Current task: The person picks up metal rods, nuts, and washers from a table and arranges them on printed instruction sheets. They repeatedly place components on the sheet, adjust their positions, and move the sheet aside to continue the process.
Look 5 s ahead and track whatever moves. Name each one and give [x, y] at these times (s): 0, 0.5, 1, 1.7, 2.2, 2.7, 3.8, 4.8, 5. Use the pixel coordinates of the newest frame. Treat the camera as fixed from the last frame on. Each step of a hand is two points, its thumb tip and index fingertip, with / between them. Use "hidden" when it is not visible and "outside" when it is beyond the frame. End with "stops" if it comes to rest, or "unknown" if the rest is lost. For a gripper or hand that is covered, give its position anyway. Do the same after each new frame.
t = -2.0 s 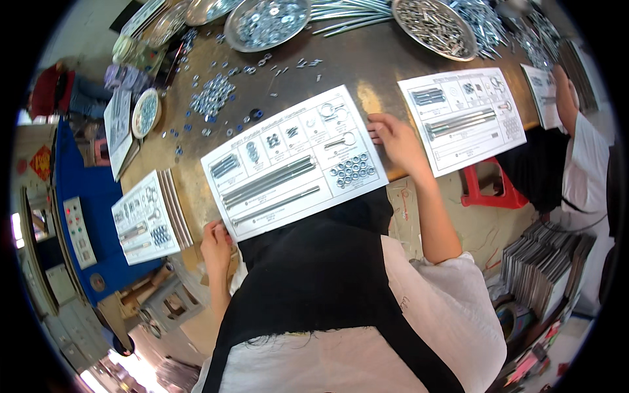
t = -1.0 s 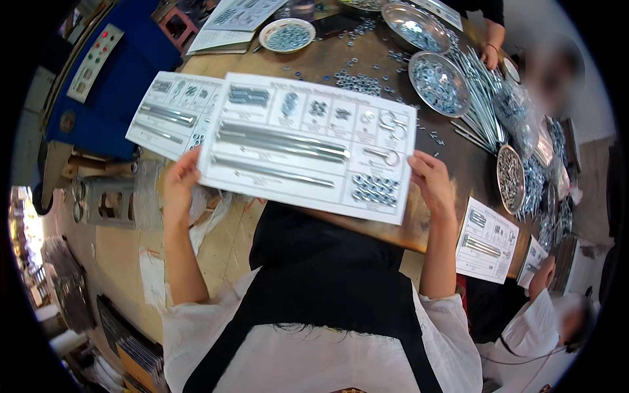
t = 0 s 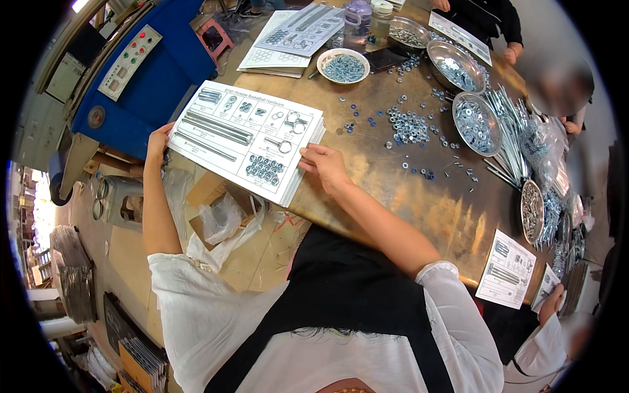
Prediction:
printed hardware sheet with parts: [506, 270] [506, 270] [485, 262] [465, 243] [409, 224] [399, 215] stops
long steel rod: hidden hidden hidden hidden hidden hidden [445, 226] [382, 234] [382, 233]
left hand: [168, 141]/[177, 123] [155, 133]/[157, 120] [233, 102]/[242, 96] [422, 242]/[430, 233] [353, 207]/[354, 192] [336, 181]/[338, 167] [357, 183]/[364, 175] [336, 221]/[340, 210] [335, 221]/[341, 211]
right hand: [301, 148]/[298, 147] [426, 174]/[420, 168] [513, 296]/[516, 289] [499, 284]/[505, 270] [464, 269]/[469, 253] [484, 204]/[484, 195] [456, 248]/[452, 240] [416, 251]/[418, 245] [416, 250]/[418, 245]

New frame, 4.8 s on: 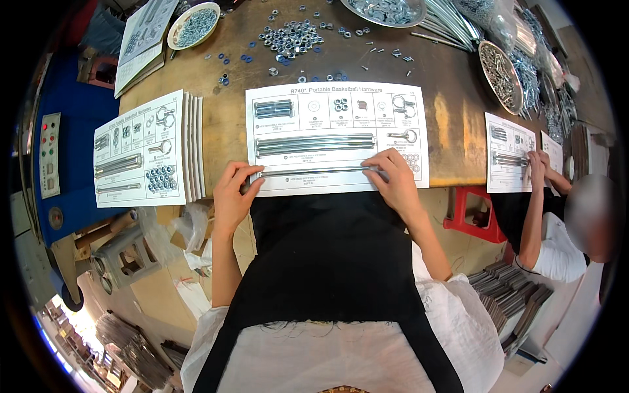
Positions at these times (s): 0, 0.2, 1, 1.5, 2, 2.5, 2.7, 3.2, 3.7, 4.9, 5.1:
handful of steel nuts: hidden hidden [315, 48] [318, 53] [325, 58] [328, 60] [338, 57] [403, 162] [396, 169] [390, 171] [390, 171]
handful of steel nuts: hidden hidden [280, 60] [268, 62] [296, 73] [289, 58] [292, 59] [395, 141] [401, 169] hidden hidden
left hand: [261, 181]/[259, 169] [261, 182]/[260, 169] [282, 66]/[274, 66] [269, 64]/[265, 62] [299, 80]/[295, 70] [293, 64]/[291, 55] [292, 66]/[295, 56] [386, 147]/[394, 135] [391, 175]/[395, 163] [304, 68]/[300, 58] [312, 67]/[306, 57]
right hand: [368, 172]/[368, 164] [368, 171]/[368, 165] [312, 53]/[313, 42] [318, 57]/[317, 48] [325, 61]/[325, 53] [329, 64]/[329, 56] [341, 60]/[339, 51] [415, 168]/[414, 156] [410, 173]/[411, 163] [310, 54]/[308, 45] [320, 54]/[320, 47]

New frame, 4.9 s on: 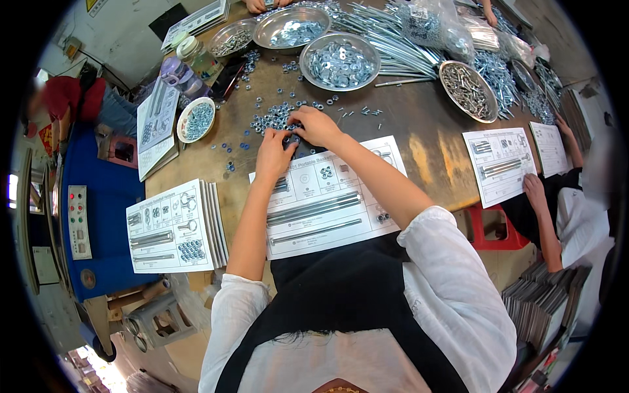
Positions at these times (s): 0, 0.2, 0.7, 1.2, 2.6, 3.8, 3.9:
left hand: [293, 145]/[288, 136] [299, 143]/[292, 134] [340, 171]/[340, 161] [378, 207]/[382, 201] [287, 132]/[281, 131] [291, 142]/[283, 128] [290, 140]/[283, 127]
right hand: [296, 130]/[292, 123] [303, 129]/[302, 123] [392, 183]/[389, 173] [398, 201]/[394, 198] [313, 112]/[316, 107] [318, 102]/[321, 101] [317, 106]/[320, 103]

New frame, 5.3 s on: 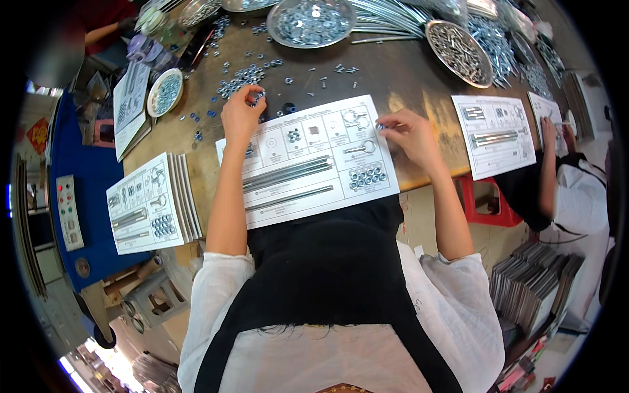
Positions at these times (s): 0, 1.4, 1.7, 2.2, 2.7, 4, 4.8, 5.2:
left hand: [268, 102]/[264, 93] [307, 98]/[305, 92] [310, 95]/[305, 92] [308, 133]/[311, 117] [323, 72]/[320, 72] [312, 143]/[316, 132] [276, 136]/[274, 126] [257, 147]/[258, 140]
right hand: [381, 132]/[378, 121] [372, 106]/[363, 101] [358, 85]/[355, 83] [323, 130]/[324, 125] [327, 89]/[329, 83] [337, 145]/[341, 138] [320, 137]/[320, 128] [319, 131]/[318, 117]

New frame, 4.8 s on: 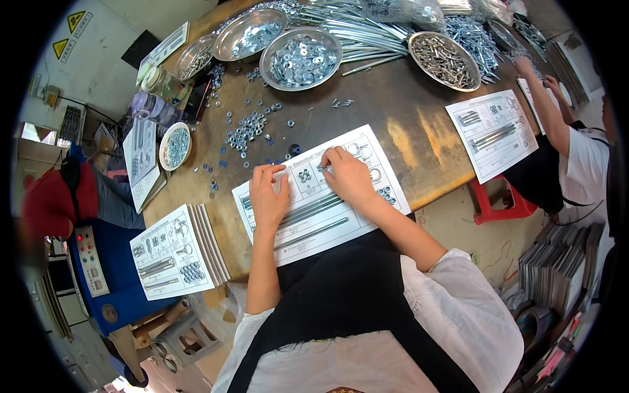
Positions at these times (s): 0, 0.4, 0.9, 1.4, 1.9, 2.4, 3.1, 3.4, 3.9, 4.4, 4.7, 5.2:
stack of flat steel washers: hidden hidden hidden hidden hidden [297, 72] [303, 146] [290, 175] [308, 239] [301, 237] [300, 235] [296, 240]
left hand: [287, 178]/[284, 169] [271, 191]/[271, 184] [255, 200]/[255, 196] [246, 220]/[247, 216] [254, 217]/[254, 213] [254, 222]/[255, 217] [296, 194]/[289, 187] [296, 182]/[287, 175] [306, 251]/[305, 233] [301, 243]/[288, 228] [298, 243]/[286, 226] [284, 185]/[277, 177]
right hand: [328, 173]/[327, 164] [326, 167]/[322, 154] [302, 73]/[298, 68] [297, 85]/[296, 75] [298, 84]/[297, 74] [297, 71]/[301, 70] [300, 132]/[292, 134] [296, 164]/[278, 167] [310, 249]/[303, 244] [300, 248]/[291, 229] [301, 246]/[292, 232] [295, 252]/[287, 240]

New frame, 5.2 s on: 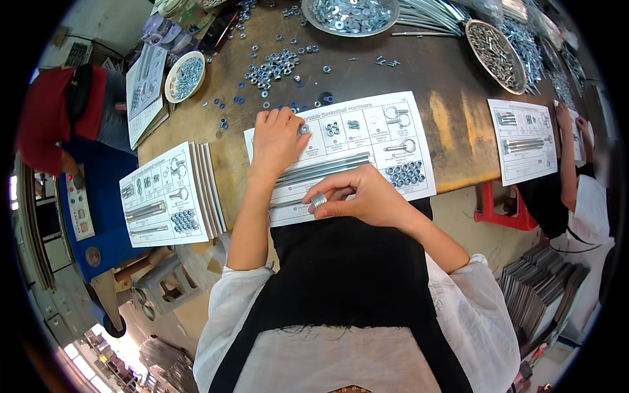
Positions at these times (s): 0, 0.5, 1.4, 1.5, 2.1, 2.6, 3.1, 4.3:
long steel rod: [295, 201] [295, 201] [295, 201] [295, 201] [295, 201] [295, 201] [295, 201] [283, 224]
stack of flat steel washers: [318, 201] [325, 190] [318, 202] [322, 200] [333, 191] hidden hidden hidden
left hand: [306, 135]/[300, 124] [316, 200]/[314, 183] [313, 147]/[302, 138] [313, 147]/[301, 138] [306, 159]/[305, 152] [266, 214]/[261, 202] [307, 161]/[312, 149] [252, 230]/[248, 217]
right hand: [316, 215]/[308, 200] [320, 203]/[313, 182] [316, 214]/[306, 203] [319, 212]/[309, 202] [335, 186]/[321, 189] [438, 134]/[433, 121] [432, 127]/[423, 120] [429, 100]/[424, 112]

